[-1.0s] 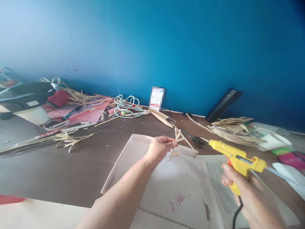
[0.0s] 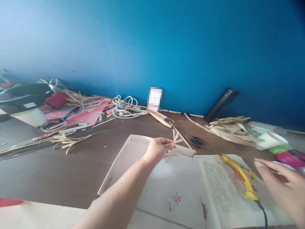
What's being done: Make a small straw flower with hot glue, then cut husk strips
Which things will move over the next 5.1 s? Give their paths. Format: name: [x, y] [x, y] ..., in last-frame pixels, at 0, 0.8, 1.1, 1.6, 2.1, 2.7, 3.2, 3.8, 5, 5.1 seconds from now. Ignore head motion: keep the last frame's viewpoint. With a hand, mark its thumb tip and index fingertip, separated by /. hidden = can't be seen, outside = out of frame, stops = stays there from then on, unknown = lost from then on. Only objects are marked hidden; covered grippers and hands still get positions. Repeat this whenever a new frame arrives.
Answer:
right hand: [249, 163]/[252, 161] [177, 139]/[176, 144] [178, 140]/[177, 144] [178, 140]/[180, 146] [179, 140]/[181, 145] [179, 140]/[182, 146] [179, 141]/[182, 147] [178, 141]/[182, 146] [178, 140]/[178, 142] [178, 141]/[177, 142]

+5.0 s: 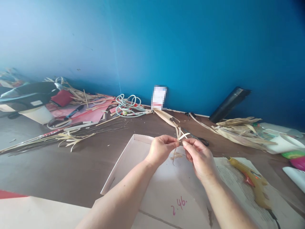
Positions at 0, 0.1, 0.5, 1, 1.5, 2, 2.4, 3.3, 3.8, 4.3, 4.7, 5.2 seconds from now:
right hand: [184, 141]/[183, 143] [183, 142]/[182, 143] [181, 143]/[180, 143] [182, 142]/[181, 145] [182, 142]/[181, 143] [176, 145]/[176, 144] [175, 145]/[174, 146] [177, 145]/[177, 147] stops

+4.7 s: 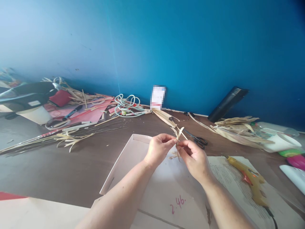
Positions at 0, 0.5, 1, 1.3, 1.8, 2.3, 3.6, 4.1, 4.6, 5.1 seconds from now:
small straw flower: [178, 137] [179, 137] [178, 137] [178, 137] [177, 137] [178, 137] [172, 133] stops
left hand: [178, 139]/[176, 141] [180, 140]/[182, 139] [180, 141]/[178, 142] [180, 140]/[178, 142] [179, 140]/[178, 142] [180, 141]/[179, 141] [175, 138]/[172, 140] stops
right hand: [178, 146]/[178, 148] [178, 145]/[178, 147] [177, 146]/[177, 148] [178, 147]/[178, 148] [178, 146]/[177, 148] [179, 146]/[178, 147] [176, 156]/[177, 161] stops

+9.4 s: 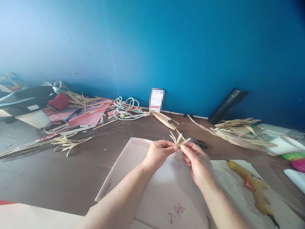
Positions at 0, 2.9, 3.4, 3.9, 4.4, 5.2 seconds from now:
yellow hot glue gun: [251, 180] [215, 167] stops
right hand: [182, 145]/[182, 148] [206, 181]/[203, 173] [207, 180]/[202, 174] [208, 180]/[203, 173] [207, 180]/[202, 173] [207, 181]/[203, 176]

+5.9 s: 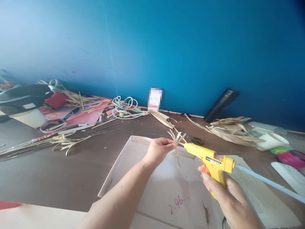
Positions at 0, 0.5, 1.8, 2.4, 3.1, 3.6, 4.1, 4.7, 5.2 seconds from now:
yellow hot glue gun: [212, 160] [213, 160] [247, 167] [241, 169] [239, 166] stops
small straw flower: [176, 139] [176, 139] [176, 140] [176, 140] [168, 134] [172, 137] stops
small straw petal: [183, 137] [183, 137] [183, 138] [183, 138] [174, 131] [179, 133] stops
left hand: [178, 144]/[176, 146] [177, 145]/[176, 146] [177, 145]/[175, 146] [177, 145]/[175, 146] [171, 136]/[169, 139] [175, 140]/[172, 143] stops
right hand: [205, 172]/[200, 168] [205, 173]/[201, 168] [244, 169]/[242, 168] [244, 169]/[248, 174] [175, 133]/[174, 134] [176, 136]/[176, 141] stops

